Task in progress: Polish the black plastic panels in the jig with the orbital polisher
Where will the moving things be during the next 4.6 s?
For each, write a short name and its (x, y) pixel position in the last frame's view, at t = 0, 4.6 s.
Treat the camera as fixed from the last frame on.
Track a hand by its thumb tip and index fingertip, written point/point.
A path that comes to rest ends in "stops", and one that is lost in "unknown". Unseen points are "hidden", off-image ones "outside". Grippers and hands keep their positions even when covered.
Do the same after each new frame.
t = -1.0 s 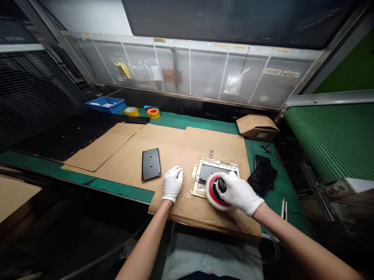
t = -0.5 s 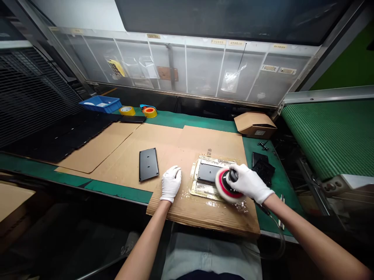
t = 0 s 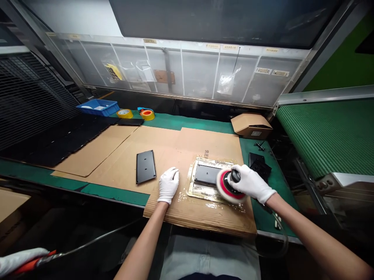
left hand: (177, 173)/(179, 171) (240, 153)/(241, 155)
right hand: (230, 176)/(231, 170) (224, 167)/(225, 161)

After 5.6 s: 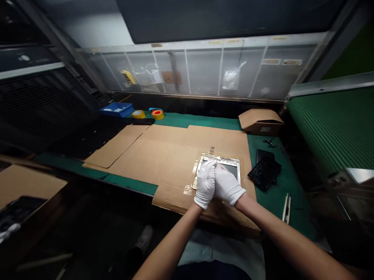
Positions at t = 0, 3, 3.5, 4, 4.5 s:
orbital polisher with red and white pad: (217, 184) (208, 175) (201, 175) (208, 175) (224, 166)
right hand: (211, 179)/(208, 168) (219, 172)/(215, 166) (217, 174)/(213, 166) (221, 173)/(217, 166) (226, 163)/(227, 157)

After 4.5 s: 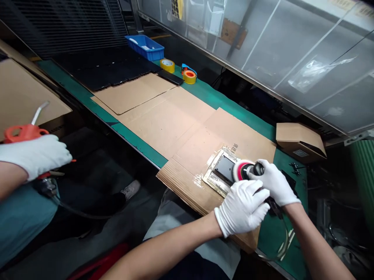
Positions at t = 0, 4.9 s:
orbital polisher with red and white pad: (247, 173) (261, 168)
left hand: (270, 206)/(269, 193) (233, 225)/(236, 225)
right hand: (252, 173)/(254, 165) (267, 163)/(282, 155)

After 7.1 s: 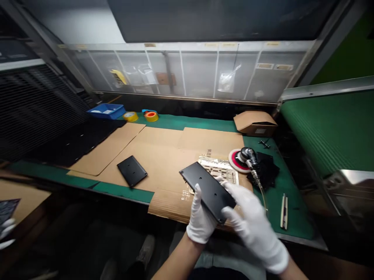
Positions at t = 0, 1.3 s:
black plastic panel: (207, 191) (203, 215)
slim cream-handled trimming knife: (282, 211) (290, 206)
left hand: (198, 185)/(216, 179) (199, 216)/(209, 214)
right hand: (226, 207)/(229, 184) (281, 208)/(283, 204)

